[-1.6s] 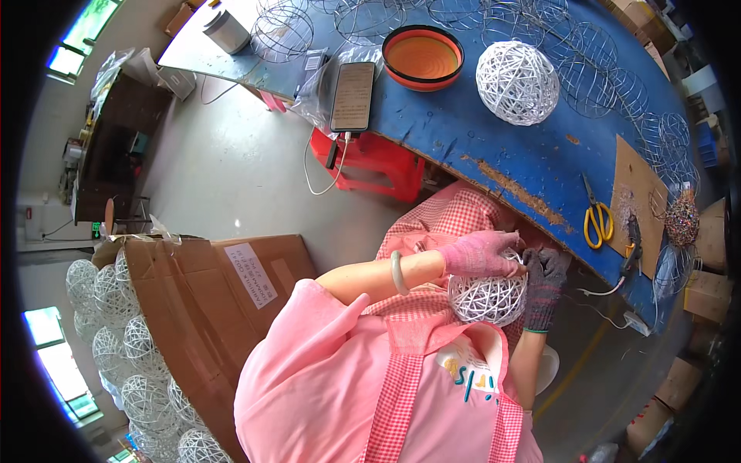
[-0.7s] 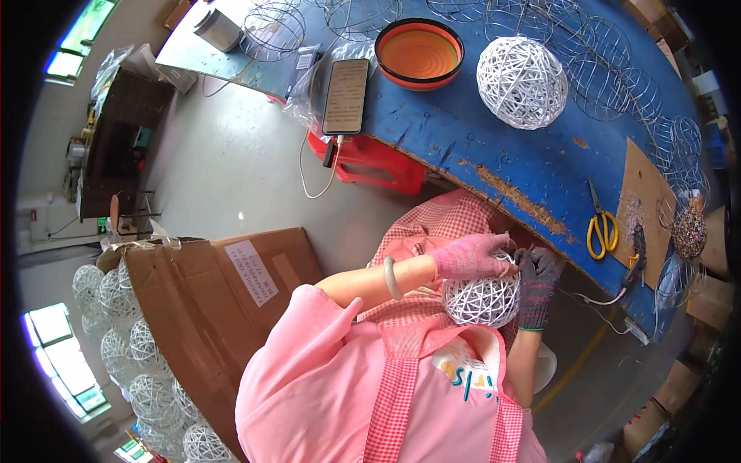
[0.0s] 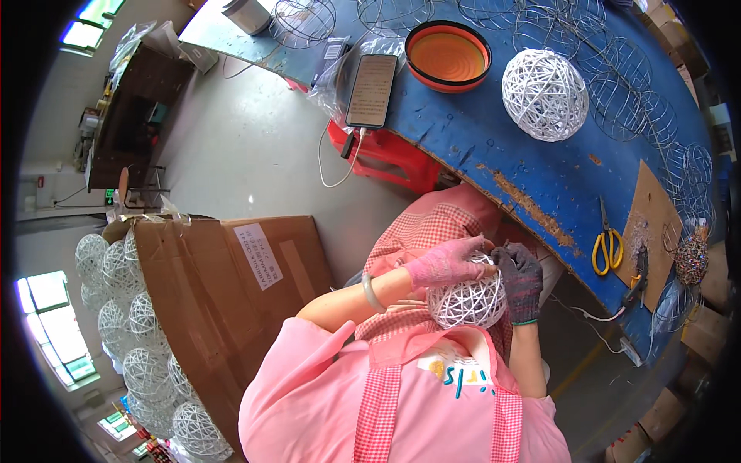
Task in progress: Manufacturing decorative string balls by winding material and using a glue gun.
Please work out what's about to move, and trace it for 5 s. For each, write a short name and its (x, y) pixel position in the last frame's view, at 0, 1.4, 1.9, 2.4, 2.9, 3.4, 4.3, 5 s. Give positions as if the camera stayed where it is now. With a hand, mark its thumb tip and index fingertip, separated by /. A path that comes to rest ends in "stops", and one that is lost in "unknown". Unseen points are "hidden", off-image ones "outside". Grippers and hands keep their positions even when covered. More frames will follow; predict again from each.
white woven string ball: (468, 294) (481, 306) (481, 302) (492, 305) (493, 275) (487, 299) (480, 294) (480, 289)
left hand: (500, 272)/(498, 251) (518, 292)/(525, 270) (503, 293)/(521, 265) (520, 274)/(532, 253) (528, 216)/(527, 232) (510, 265)/(515, 256) (503, 256)/(505, 256) (499, 223)/(504, 247)
right hand: (506, 253)/(506, 256) (536, 278)/(529, 278) (526, 285)/(522, 278) (525, 279)/(525, 270) (505, 300)/(515, 297) (540, 269)/(543, 258) (507, 302)/(513, 296) (525, 264)/(530, 252)

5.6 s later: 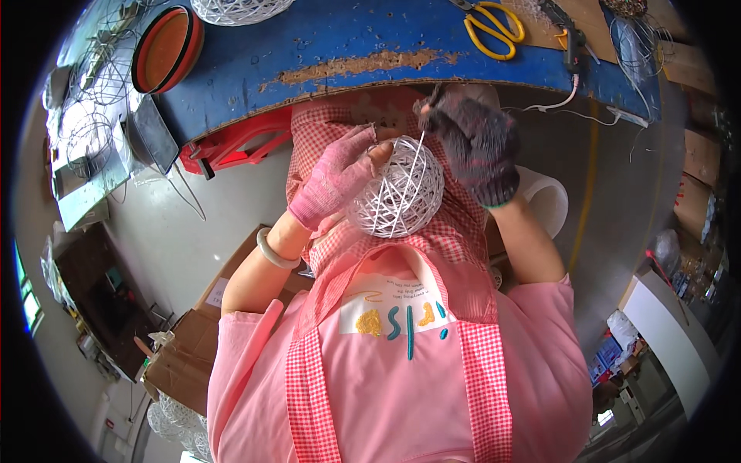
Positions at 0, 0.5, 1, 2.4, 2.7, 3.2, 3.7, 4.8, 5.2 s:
white woven string ball: (395, 188) (398, 191) (377, 165) (373, 167) (383, 185) (391, 189) (387, 195) (386, 186) (385, 192)
white winding string: (421, 139) (406, 129) hidden hidden hidden (395, 132) hidden hidden (401, 147)
left hand: (395, 149)/(403, 137) (394, 160)/(404, 141) (312, 96)/(362, 101) (312, 104)/(363, 104) (369, 145)/(383, 131) (380, 164)/(389, 135) (326, 138)/(365, 129) (339, 114)/(381, 126) (384, 153)/(399, 139)
right hand: (438, 118)/(438, 114) (416, 109)/(410, 104) (403, 124)/(400, 114) (399, 142)/(398, 129) (406, 163)/(401, 146) (420, 133)/(410, 115) (404, 138)/(397, 122) (403, 134)/(402, 126) (416, 148)/(419, 140)

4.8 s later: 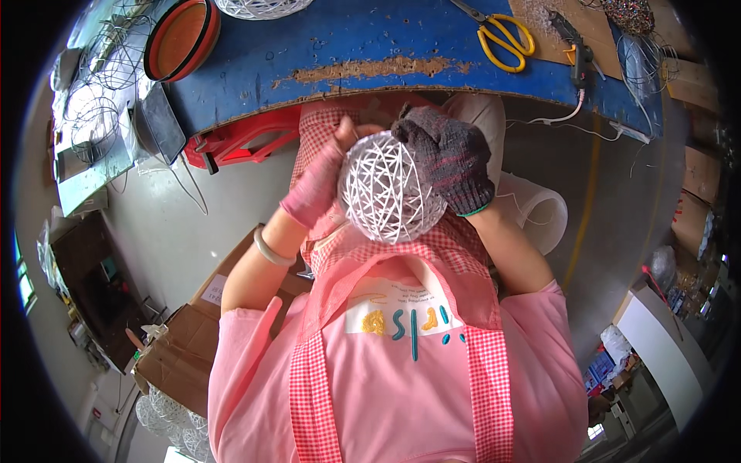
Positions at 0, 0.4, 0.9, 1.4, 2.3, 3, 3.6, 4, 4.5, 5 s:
white woven string ball: (393, 188) (391, 194) (392, 196) (379, 177) (377, 170) (390, 193) (391, 198) (387, 200) (386, 189) (391, 191)
left hand: (350, 114)/(390, 129) (392, 155)/(407, 142) (393, 177)/(398, 136) (349, 122)/(380, 115) (300, 105)/(359, 99) (378, 157)/(391, 141) (397, 184)/(391, 143) (332, 152)/(365, 144) (364, 145)/(385, 134) (373, 157)/(386, 139)
right hand: (412, 137)/(411, 130) (425, 151)/(428, 143) (421, 119)/(416, 114) (408, 130)/(409, 123) (408, 162)/(403, 150) (415, 139)/(410, 128) (415, 141)/(407, 128) (415, 139)/(409, 129) (407, 201)/(403, 187) (430, 132)/(426, 122)

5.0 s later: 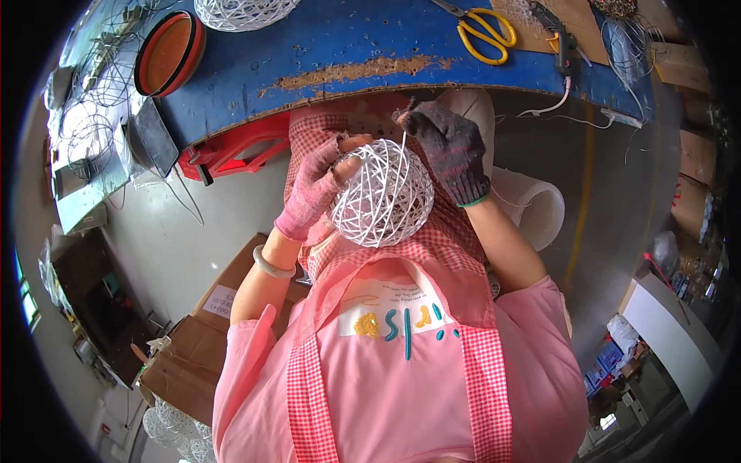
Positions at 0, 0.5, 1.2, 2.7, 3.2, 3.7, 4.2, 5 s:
white woven string ball: (381, 193) (368, 184) (373, 183) (382, 189) (389, 196) (392, 198) (382, 190) (399, 194)
white winding string: (404, 139) (392, 141) (375, 144) (433, 142) (419, 179) (428, 172) (409, 156) (430, 165)
left hand: (360, 161)/(373, 142) (321, 159)/(337, 129) (371, 172)/(374, 136) (396, 205)/(393, 153) (407, 194)/(406, 146) (415, 195)/(415, 149) (400, 203)/(397, 150) (398, 180)/(412, 169)
right hand: (416, 132)/(411, 122) (384, 134)/(383, 129) (391, 130)/(387, 127) (465, 121)/(465, 114) (430, 175)/(431, 150) (449, 166)/(451, 171) (429, 140)/(422, 140) (454, 144)/(445, 147)

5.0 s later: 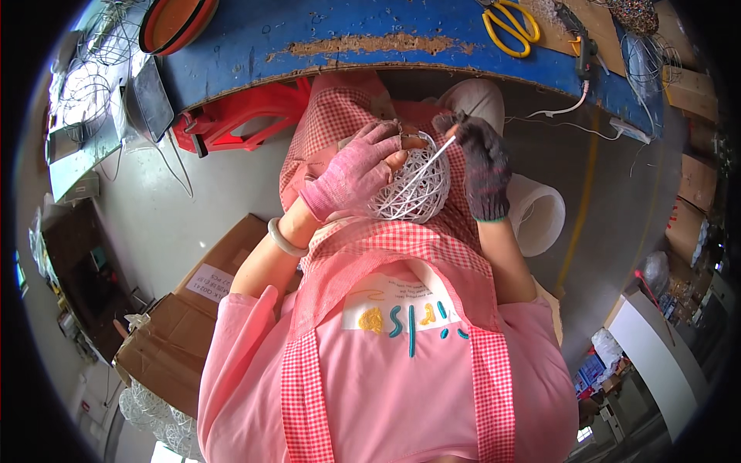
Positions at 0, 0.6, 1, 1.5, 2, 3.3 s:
white winding string: (441, 150) (424, 140) hidden hidden hidden (467, 213)
left hand: (406, 163)/(420, 154) (365, 121)/(383, 106) (419, 164)/(416, 135) (345, 130)/(389, 139) (388, 138)/(406, 134) (393, 131)/(411, 128)
right hand: (469, 131)/(458, 134) (443, 124)/(432, 126) (441, 138)/(438, 126) (441, 131)/(436, 130) (441, 157)/(439, 146) (495, 202)/(490, 187)

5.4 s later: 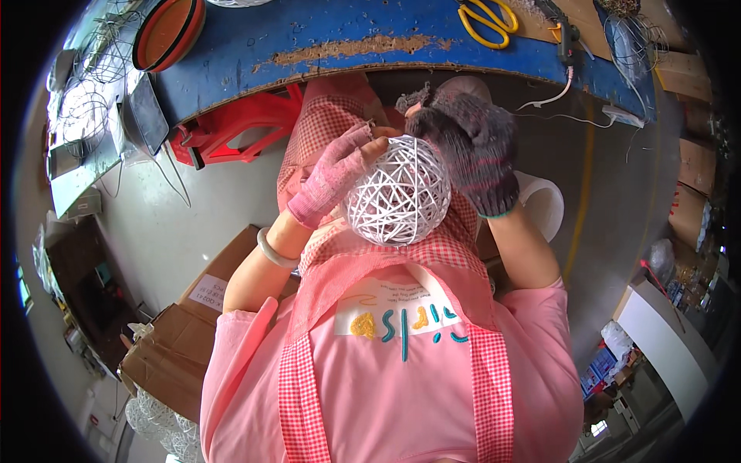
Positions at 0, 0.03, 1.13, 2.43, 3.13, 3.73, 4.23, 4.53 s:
white woven string ball: (397, 191) (397, 191) (380, 186) (384, 192) (373, 186) (372, 195) (372, 182) (378, 188)
left hand: (385, 143)/(403, 139) (384, 142)/(402, 136) (377, 131)/(401, 132) (379, 150)/(393, 136) (361, 138)/(383, 132) (312, 130)/(354, 132) (359, 136)/(379, 126) (362, 157)/(379, 135)
right hand: (428, 127)/(418, 111) (428, 129)/(416, 110) (412, 192)/(413, 178) (412, 135)/(408, 123) (406, 194)/(406, 176) (400, 147)/(398, 135) (397, 219)/(391, 206) (414, 127)/(410, 114)

